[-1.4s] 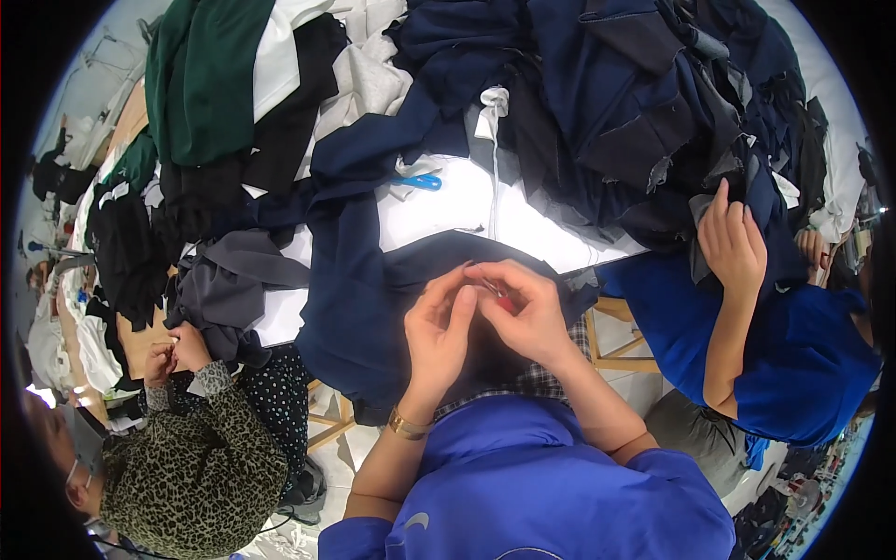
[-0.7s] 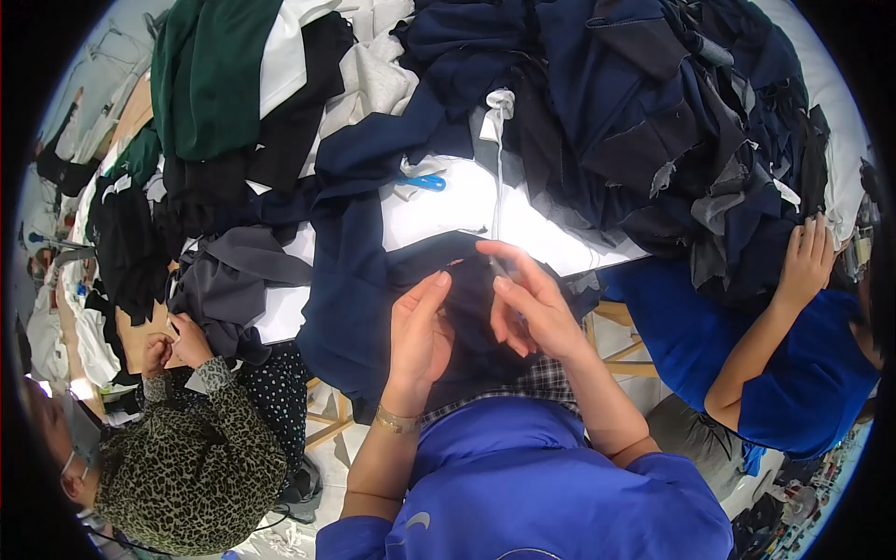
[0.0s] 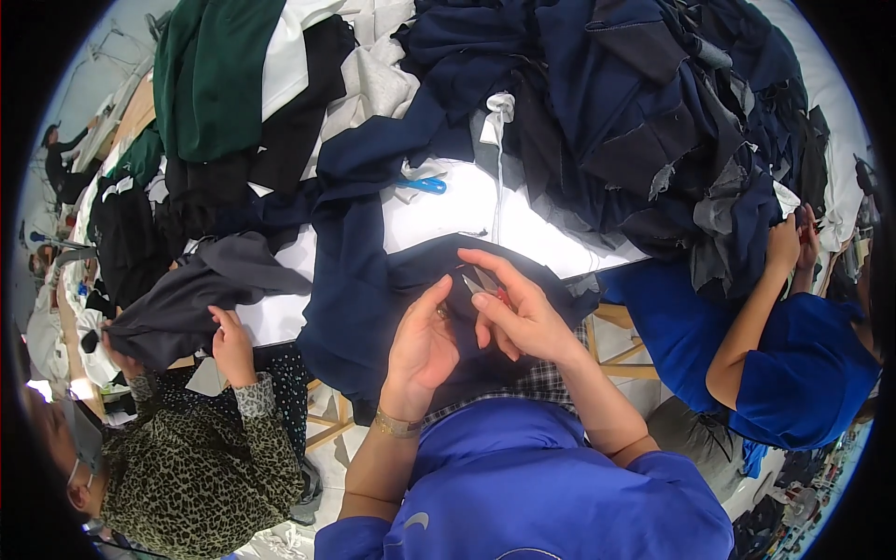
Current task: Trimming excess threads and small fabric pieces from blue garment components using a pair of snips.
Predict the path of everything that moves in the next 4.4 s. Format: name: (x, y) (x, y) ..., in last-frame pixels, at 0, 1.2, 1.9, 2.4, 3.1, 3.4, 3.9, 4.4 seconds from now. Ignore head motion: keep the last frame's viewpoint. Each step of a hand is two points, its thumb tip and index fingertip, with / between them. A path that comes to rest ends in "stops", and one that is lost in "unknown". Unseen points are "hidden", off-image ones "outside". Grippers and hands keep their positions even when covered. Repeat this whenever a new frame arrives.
red-handled thread snips: (489, 287) (524, 263) (499, 294) (515, 287) (550, 262) (547, 269) (464, 342) (502, 318)
left hand: (441, 283)/(460, 275) (453, 285)/(457, 264) (449, 294)/(442, 253) (444, 294)/(412, 245) (422, 290)/(409, 251) (450, 287)/(421, 243) (441, 286)/(444, 268) (441, 284)/(446, 266)
right hand: (481, 298)/(464, 255) (490, 271)/(490, 257) (471, 304)/(471, 293) (488, 292)/(494, 287) (519, 259)/(522, 267) (514, 269)/(517, 274) (443, 345)/(446, 335) (461, 322)/(470, 309)

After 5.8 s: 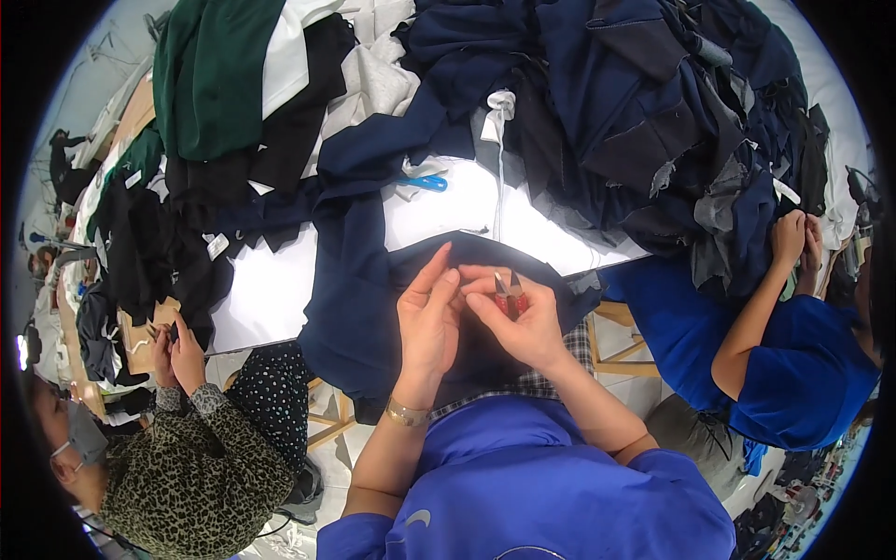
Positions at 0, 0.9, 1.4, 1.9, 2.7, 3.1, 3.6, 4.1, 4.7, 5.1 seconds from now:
red-handled thread snips: (511, 295) (489, 286) (490, 284) (498, 276) (515, 255) (546, 255) (501, 270) (514, 285) (522, 273) (509, 277)
left hand: (448, 273)/(448, 243) (453, 286)/(426, 236) (456, 289)/(429, 238) (454, 289)/(429, 237) (461, 297)/(440, 240) (456, 293)/(436, 237) (464, 299)/(445, 236) (457, 293)/(444, 242) (459, 289)/(474, 264) (449, 286)/(449, 253)
right hand: (473, 298)/(469, 286) (479, 295)/(466, 254) (480, 292)/(468, 253) (496, 283)/(483, 247) (485, 260)/(489, 253) (518, 257)/(511, 271) (477, 278)/(479, 269) (484, 284)/(492, 274) (487, 280)/(485, 287) (511, 302)/(489, 299)

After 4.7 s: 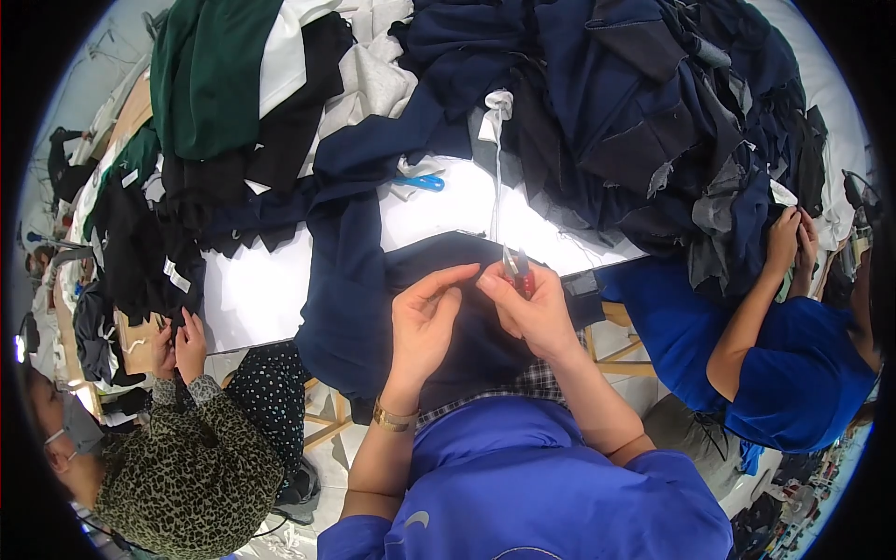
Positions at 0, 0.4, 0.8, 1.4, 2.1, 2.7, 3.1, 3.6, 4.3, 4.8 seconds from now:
red-handled thread snips: (519, 274) (506, 278) (494, 282) (488, 276) (501, 268) (490, 275) (490, 274) (535, 275) (549, 242) (554, 234)
left hand: (457, 290)/(471, 266) (446, 287)/(446, 254) (449, 289)/(448, 246) (460, 295)/(458, 247) (458, 292)/(455, 247) (455, 292)/(448, 245) (462, 295)/(451, 249) (464, 289)/(442, 244) (458, 282)/(438, 241) (475, 275)/(474, 267)
right hand: (485, 282)/(482, 289) (508, 304)/(486, 300) (480, 293)/(498, 271) (478, 292)/(493, 263) (489, 280)/(501, 252) (478, 290)/(496, 267) (482, 282)/(498, 261) (496, 274)/(498, 279) (525, 241)/(519, 252) (528, 229)/(520, 236)

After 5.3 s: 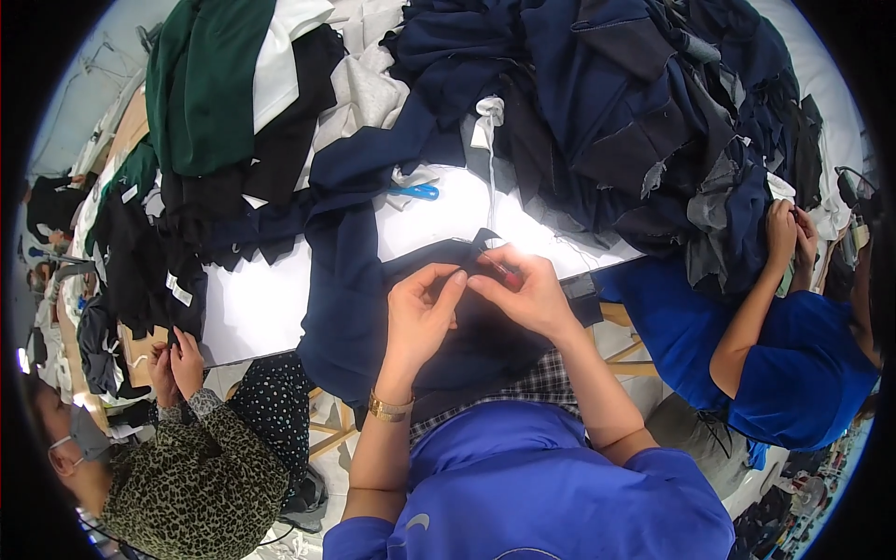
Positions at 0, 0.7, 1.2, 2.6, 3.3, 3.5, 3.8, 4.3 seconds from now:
red-handled thread snips: (507, 274) (517, 270) (600, 233) (540, 260) (582, 236) (647, 245) (547, 275) (649, 230)
navy blue garment piece: (402, 301) (399, 305) (425, 314) (423, 301) (412, 307) (412, 320) stops
left hand: (461, 277)/(461, 275) (470, 293)/(466, 294) (415, 298)/(395, 271) (478, 271)/(478, 272) (446, 263)/(438, 247) (369, 303)/(334, 284) (334, 342)/(316, 341) (323, 346)/(284, 342)
right hand: (475, 279)/(482, 268) (485, 280)/(488, 280) (576, 220)/(577, 230) (513, 270)/(511, 272) (562, 223)/(552, 226) (619, 227)/(614, 215) (505, 279)/(513, 248) (624, 216)/(629, 202)

